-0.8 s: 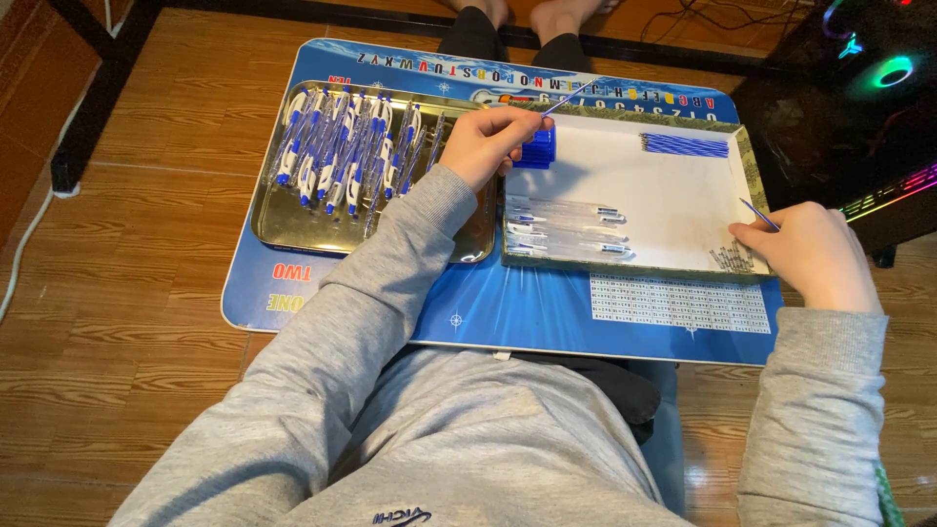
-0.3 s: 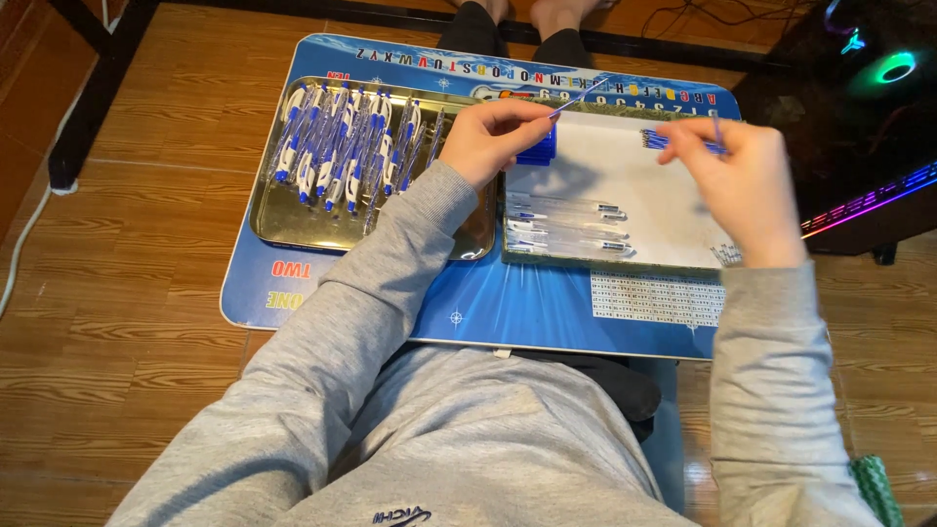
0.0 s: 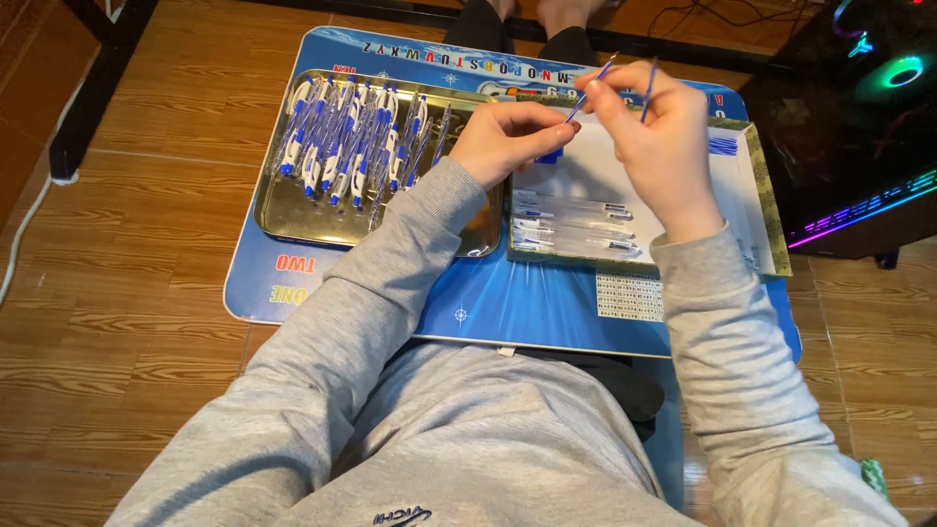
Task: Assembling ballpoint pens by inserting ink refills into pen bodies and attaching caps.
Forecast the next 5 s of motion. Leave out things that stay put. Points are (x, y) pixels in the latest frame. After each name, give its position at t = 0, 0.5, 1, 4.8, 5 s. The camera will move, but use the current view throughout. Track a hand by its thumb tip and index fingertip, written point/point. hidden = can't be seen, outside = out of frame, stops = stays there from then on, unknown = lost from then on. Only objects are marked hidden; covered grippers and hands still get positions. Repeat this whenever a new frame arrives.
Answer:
blue ink refill: (590, 89) (677, 154) (679, 152) hidden hidden
clear pen body with white clip and blue button: (442, 135) (442, 135) (442, 135) (558, 79) (562, 107)
left hand: (570, 132)/(576, 127) (554, 115)/(562, 123) (555, 115)/(561, 125) (541, 107)/(545, 86) (554, 143)/(571, 88)
right hand: (600, 82)/(586, 92) (668, 154)/(670, 144) (678, 160)/(678, 153) outside (625, 50)/(598, 59)

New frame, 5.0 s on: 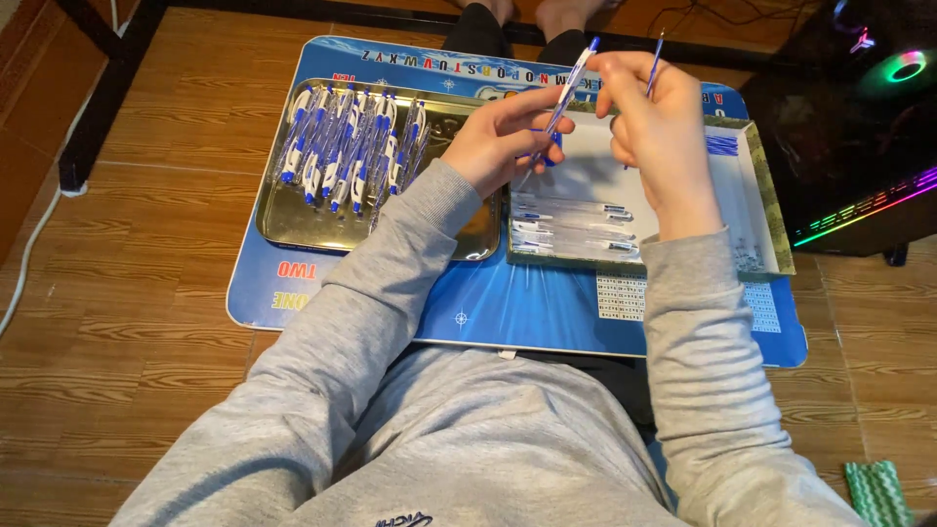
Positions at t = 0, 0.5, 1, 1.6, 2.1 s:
blue ink refill: (651, 81) (628, 95) (607, 110) (614, 115) (688, 110)
clear pen body with white clip and blue button: (559, 108) (542, 109) (525, 115) (562, 123) (550, 129)
left hand: (552, 144)/(568, 89) (554, 111)/(550, 104) (531, 90)/(541, 96) (571, 121)/(569, 104) (566, 134)/(556, 114)
right hand: (620, 50)/(593, 60) (626, 72)/(585, 86) (607, 100)/(572, 103) (625, 101)/(588, 100) (686, 93)/(644, 96)

